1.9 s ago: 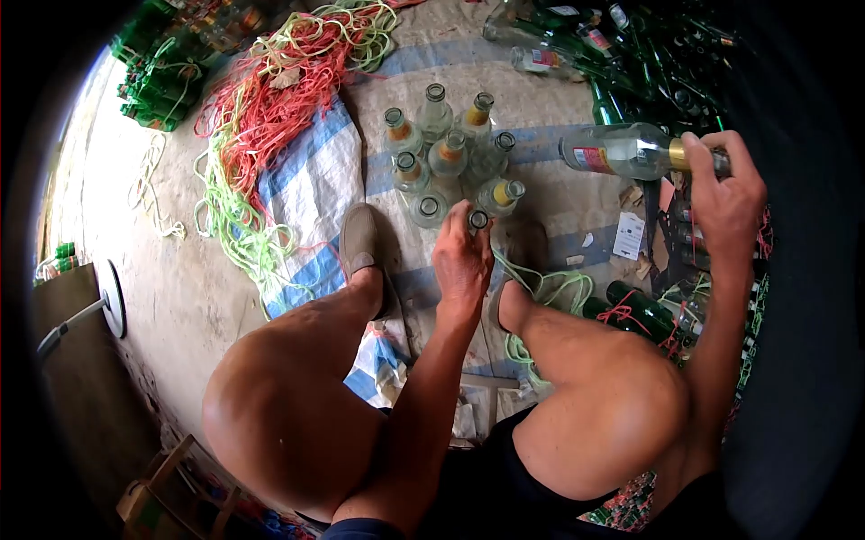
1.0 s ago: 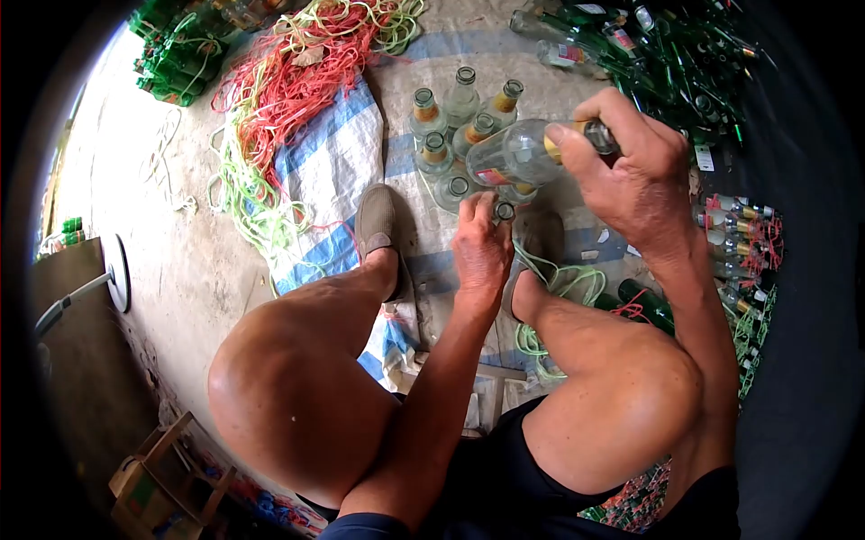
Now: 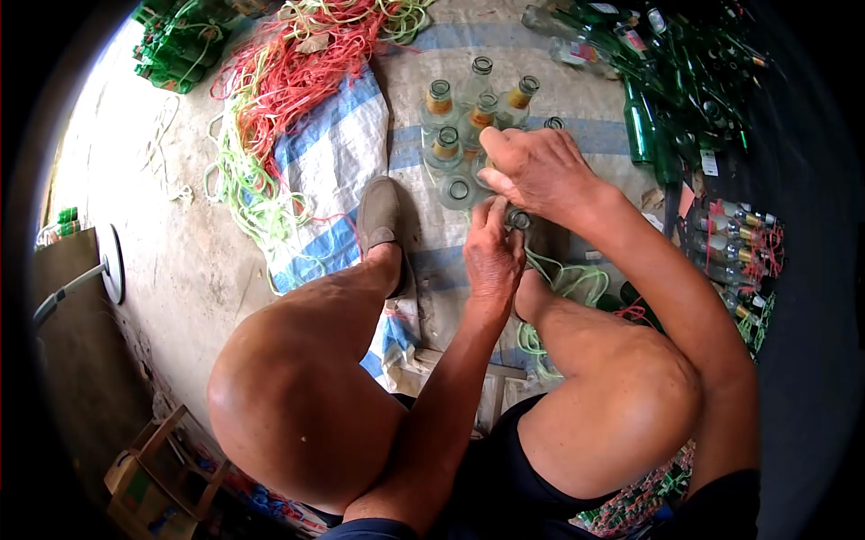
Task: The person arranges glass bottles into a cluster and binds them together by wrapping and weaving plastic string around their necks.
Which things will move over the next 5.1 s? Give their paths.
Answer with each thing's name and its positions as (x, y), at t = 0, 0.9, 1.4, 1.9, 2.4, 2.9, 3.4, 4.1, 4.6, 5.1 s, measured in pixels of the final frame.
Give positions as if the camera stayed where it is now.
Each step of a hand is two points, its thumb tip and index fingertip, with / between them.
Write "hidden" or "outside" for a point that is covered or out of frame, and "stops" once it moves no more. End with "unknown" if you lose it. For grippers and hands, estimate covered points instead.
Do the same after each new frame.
light green plastic string: (570, 289) (570, 289) (570, 289) (570, 289) (570, 289) (562, 262) (615, 282) (606, 285) (605, 273) (592, 250)
left hand: (512, 227)/(508, 198) (515, 221)/(506, 192) (519, 222)/(510, 195) (527, 220)/(515, 197) (527, 217)/(516, 193) (529, 219)/(517, 196) (523, 220)/(511, 195) (552, 245)/(544, 205) (575, 205)/(534, 167) (555, 191)/(540, 165)
right hand: (489, 170)/(504, 149) (485, 148)/(497, 116) (492, 135)/(496, 115) (494, 136)/(492, 106) (577, 178)/(588, 188) (523, 259)/(523, 244) (558, 234)/(561, 242) (590, 227)/(591, 232) (583, 197)/(591, 204) (566, 157)/(573, 163)

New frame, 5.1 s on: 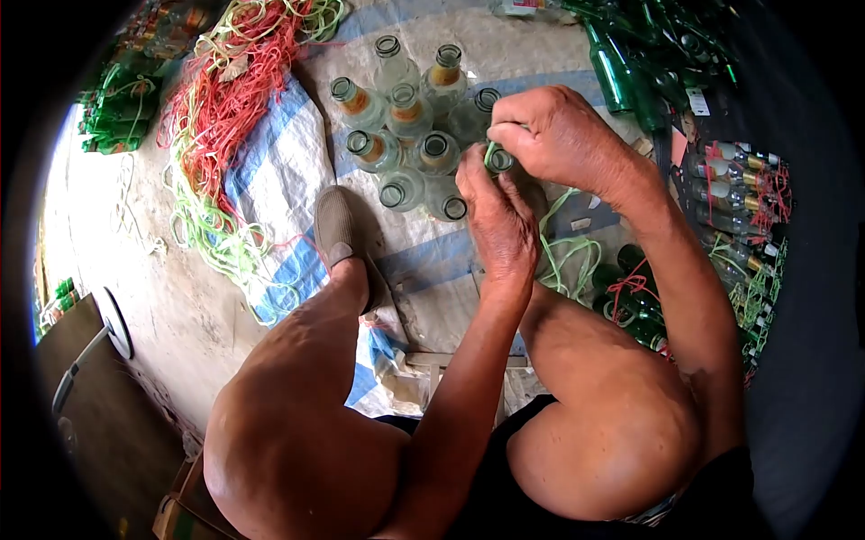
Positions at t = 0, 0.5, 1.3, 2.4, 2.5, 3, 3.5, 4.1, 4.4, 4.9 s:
light green plastic string: (557, 243) (563, 249) (525, 196) (563, 212) (557, 208) (501, 144) (344, 129) (332, 132) (339, 127) (345, 140)
left hand: (503, 173)/(477, 145) (502, 172)/(487, 147) (514, 220)/(495, 181) (487, 246)/(491, 238) (470, 245)/(482, 237) (422, 249)/(450, 248) (377, 244)/(402, 249) (359, 216)/(380, 220) (360, 209)/(380, 214) (369, 201)/(377, 203)
right hand: (502, 131)/(515, 136) (530, 155)/(540, 162) (544, 218)/(549, 220) (644, 209)/(649, 216) (659, 196)/(664, 206) (592, 66)/(614, 84) (354, 34)/(373, 27) (345, 50)/(380, 32) (387, 37)/(409, 36) (439, 35)/(441, 49)

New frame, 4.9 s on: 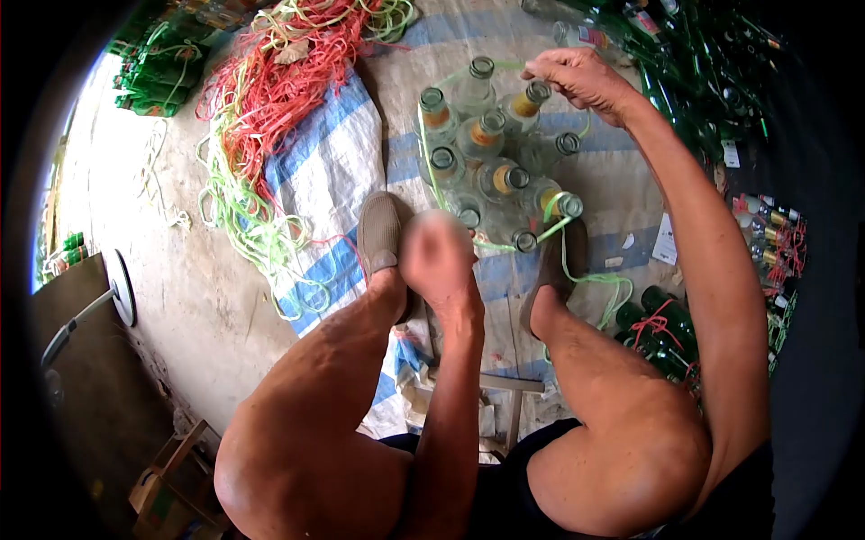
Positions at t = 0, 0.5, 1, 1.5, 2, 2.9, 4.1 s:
light green plastic string: (424, 151) (435, 189) (433, 189) (428, 146) (427, 153) (435, 167) (438, 185)
left hand: (436, 217)/(441, 219) (468, 243)/(477, 248) (567, 241)/(538, 205) (563, 214)/(540, 186) stops
right hand: (529, 67)/(526, 79) (576, 120)/(573, 128) (595, 160)/(592, 163) (585, 180)/(584, 180) (582, 191)/(584, 186) (595, 203)/(596, 188) (579, 237)/(579, 223)

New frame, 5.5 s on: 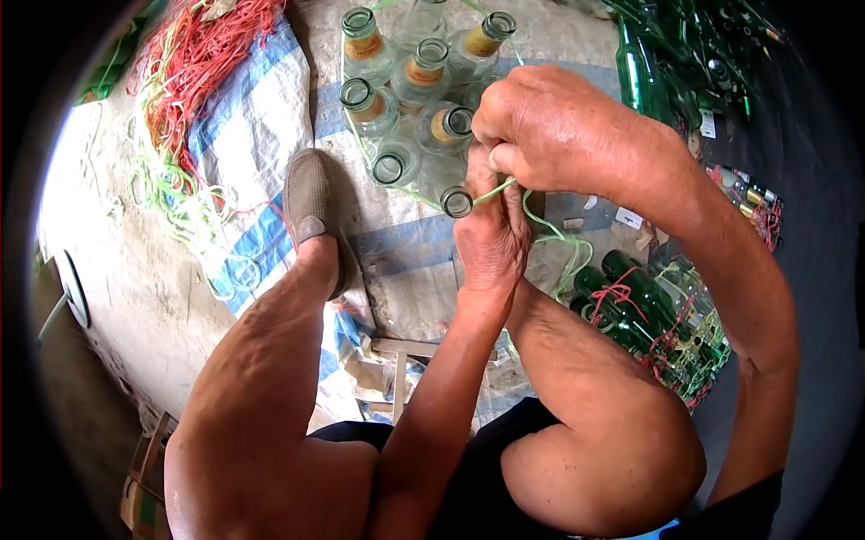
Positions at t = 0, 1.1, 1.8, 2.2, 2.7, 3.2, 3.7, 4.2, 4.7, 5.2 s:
light green plastic string: (366, 159) (368, 150) (530, 173) (502, 199) (474, 214) (445, 205) (484, 173) (484, 156) (482, 153) (476, 177)
left hand: (519, 177)/(484, 135) (521, 173)/(493, 141) (545, 218)/(547, 218) (489, 223)/(501, 224) (470, 217)/(468, 221) (463, 216)/(463, 223) (477, 208)/(486, 209) (481, 202)/(496, 208) (487, 204)/(501, 211) (485, 206)/(506, 216)
right hand: (507, 147)/(514, 140) (537, 151)/(554, 163) (524, 268)/(519, 277) (582, 252)/(579, 235) (504, 192)/(495, 190) (493, 189)/(480, 189) (489, 177)/(471, 167) (519, 137)/(510, 111) (514, 138)/(498, 104) (500, 148)/(442, 113)

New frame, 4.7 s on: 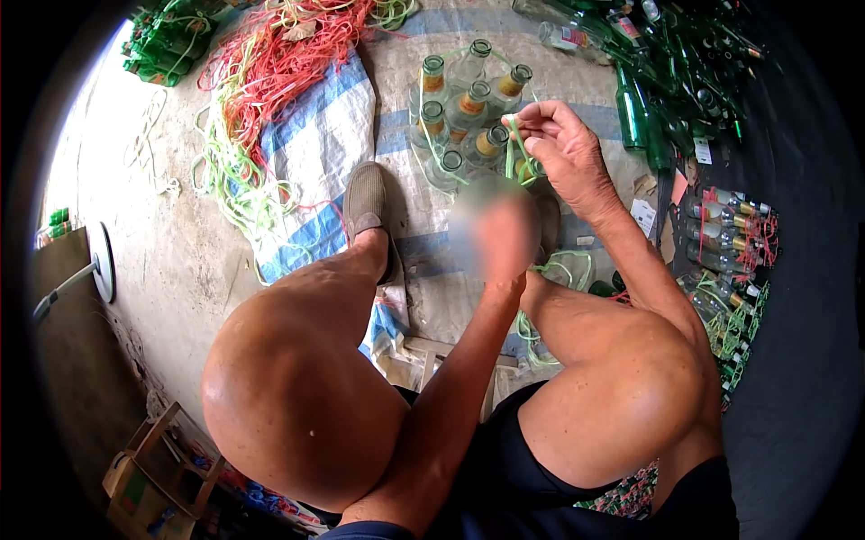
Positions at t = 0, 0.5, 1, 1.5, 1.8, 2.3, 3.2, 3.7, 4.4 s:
left hand: (514, 200)/(524, 208) (513, 193)/(528, 203) (516, 193)/(530, 200) (513, 203)/(522, 210) (504, 211)/(514, 218) (500, 217)/(499, 213) (496, 169)/(488, 171) (482, 167)/(475, 162) (467, 186)/(458, 180)
right hand: (531, 140)/(521, 118) (523, 145)/(490, 120) (508, 150)/(477, 122) (502, 146)/(485, 129) (505, 146)/(485, 125) (525, 181)/(494, 129) (519, 188)/(497, 137) (523, 177)/(497, 135) (521, 184)/(494, 137)

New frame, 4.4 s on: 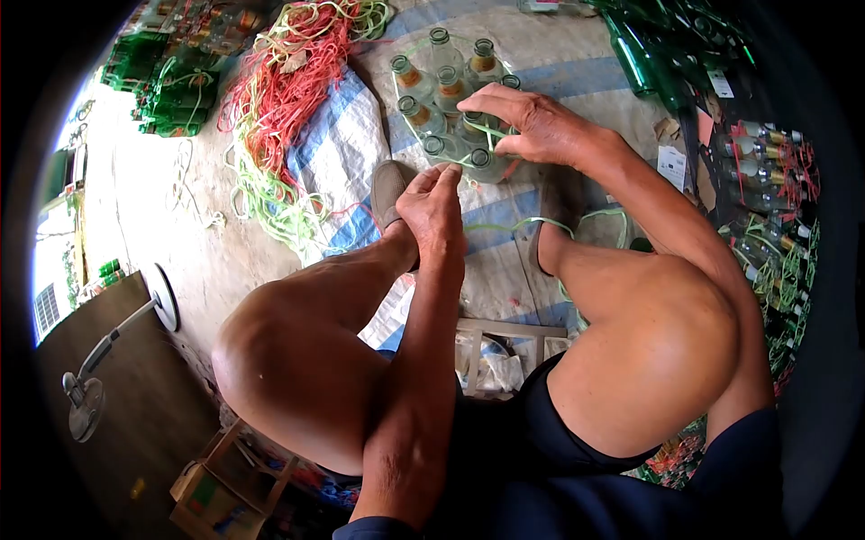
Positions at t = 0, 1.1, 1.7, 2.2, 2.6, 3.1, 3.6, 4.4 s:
light green plastic string: (484, 139) (466, 158) (459, 156) (464, 154) (471, 144) (471, 129) (465, 129) (459, 148)
left hand: (455, 161)/(449, 157) (460, 159)/(465, 161) (460, 153)/(466, 163) (462, 151)/(468, 164) (464, 152)/(473, 167) (460, 150)/(470, 161) (461, 158)/(470, 159) (447, 164)/(451, 164)
right hand: (505, 147)/(464, 110) (488, 138)/(465, 153) (477, 135)/(475, 141) (485, 134)/(478, 135) (492, 128)/(481, 117) (487, 87)/(489, 85) (474, 92)/(478, 88) (469, 164)/(467, 118)

